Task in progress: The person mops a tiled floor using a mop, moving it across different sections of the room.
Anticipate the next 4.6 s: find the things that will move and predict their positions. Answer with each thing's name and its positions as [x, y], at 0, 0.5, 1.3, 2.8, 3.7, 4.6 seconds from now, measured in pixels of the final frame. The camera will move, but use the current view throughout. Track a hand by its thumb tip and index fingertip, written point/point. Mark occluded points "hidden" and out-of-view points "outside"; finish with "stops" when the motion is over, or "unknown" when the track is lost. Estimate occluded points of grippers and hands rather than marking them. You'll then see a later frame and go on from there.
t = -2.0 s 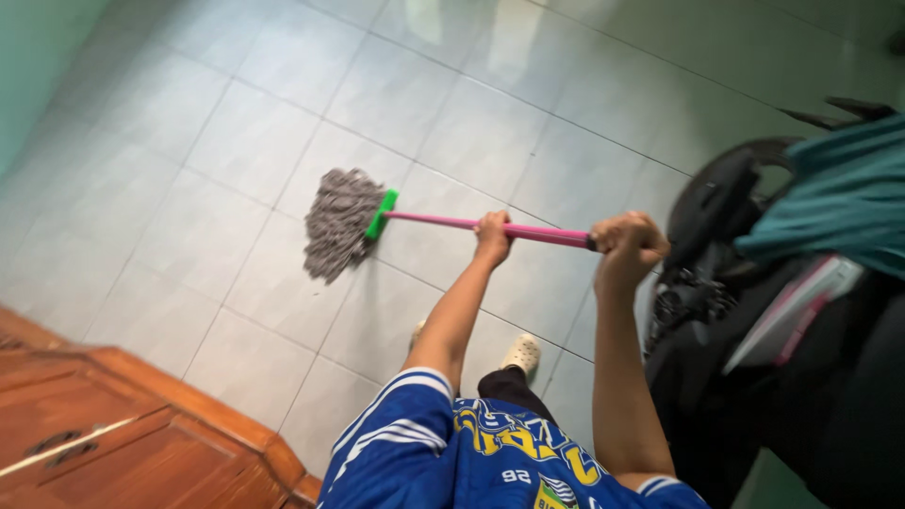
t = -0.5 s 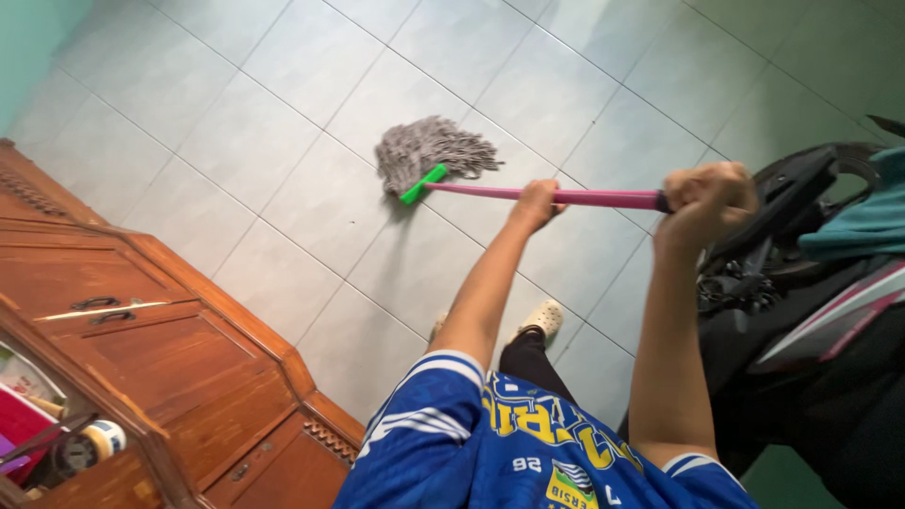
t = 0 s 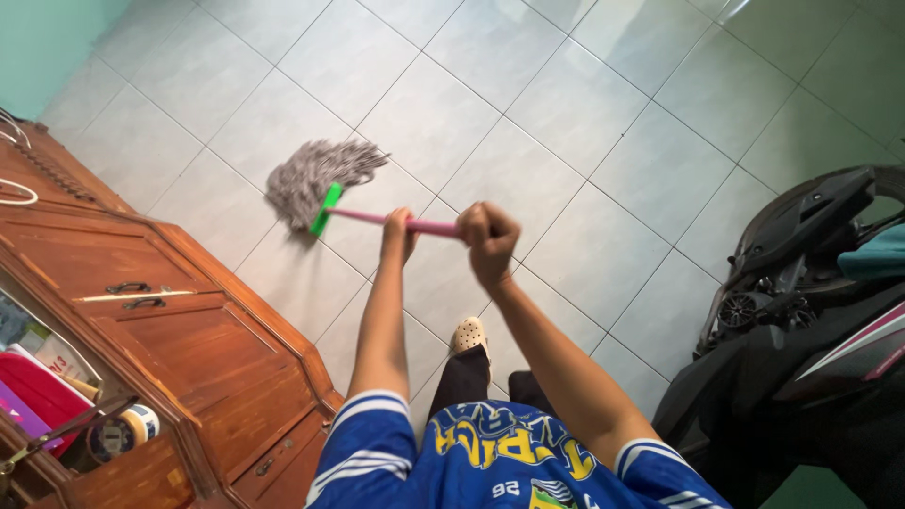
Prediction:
string mop with pink handle: [361, 216] [405, 244] [695, 438] [356, 360] [545, 431] outside
left hand: [425, 221]/[413, 221] [472, 244]/[465, 249] [748, 494]/[745, 481] [429, 337]/[426, 338] [619, 436]/[613, 433] outside
right hand: [480, 206]/[479, 235] [555, 260]/[547, 290] outside [490, 416]/[485, 443] outside outside

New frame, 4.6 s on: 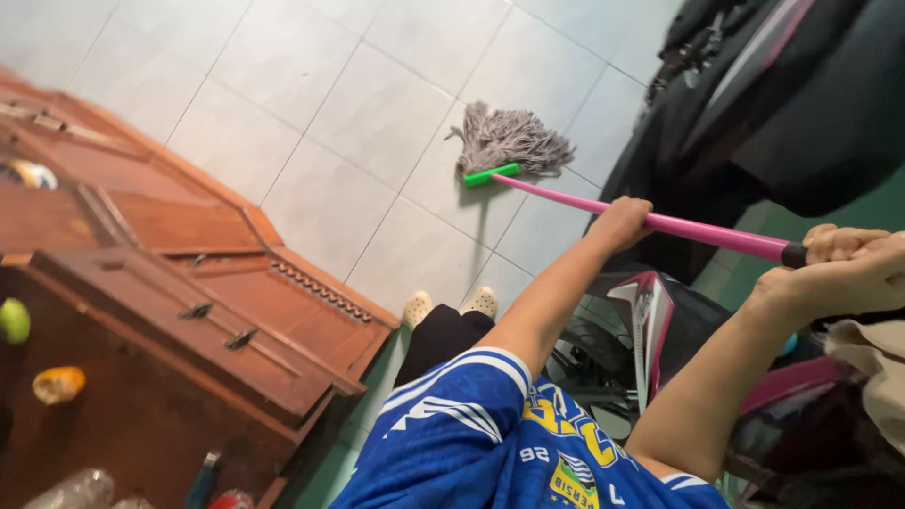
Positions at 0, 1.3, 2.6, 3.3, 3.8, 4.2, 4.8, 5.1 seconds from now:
string mop with pink handle: [549, 195] [379, 278] [443, 121] [568, 216] [494, 45] outside [482, 83] [499, 216]
left hand: [653, 226]/[643, 220] [485, 240]/[477, 241] [493, 198]/[494, 156] [619, 236]/[613, 228] [512, 97]/[518, 102] [477, 31]/[488, 47] [512, 152]/[517, 135] [512, 253]/[520, 241]
right hand: outside/[843, 269] [575, 255]/[576, 298] [551, 206]/[541, 229] [756, 292]/[729, 322] [548, 119]/[544, 134] [451, 48]/[466, 24] [535, 185]/[537, 170] [530, 353]/[550, 334]

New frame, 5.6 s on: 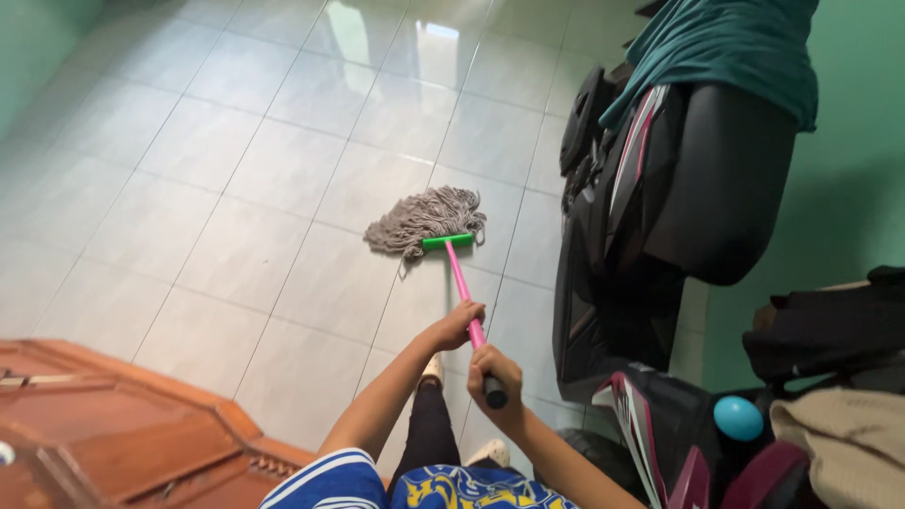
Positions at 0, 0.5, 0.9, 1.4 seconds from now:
string mop with pink handle: [458, 273] [426, 126] [422, 108] [434, 182]
left hand: [478, 331]/[481, 318] [439, 175]/[437, 170] [426, 167]/[433, 154] [453, 216]/[450, 211]
right hand: [471, 361]/[479, 371] [414, 177]/[418, 180] [400, 127]/[406, 134] [432, 201]/[438, 212]

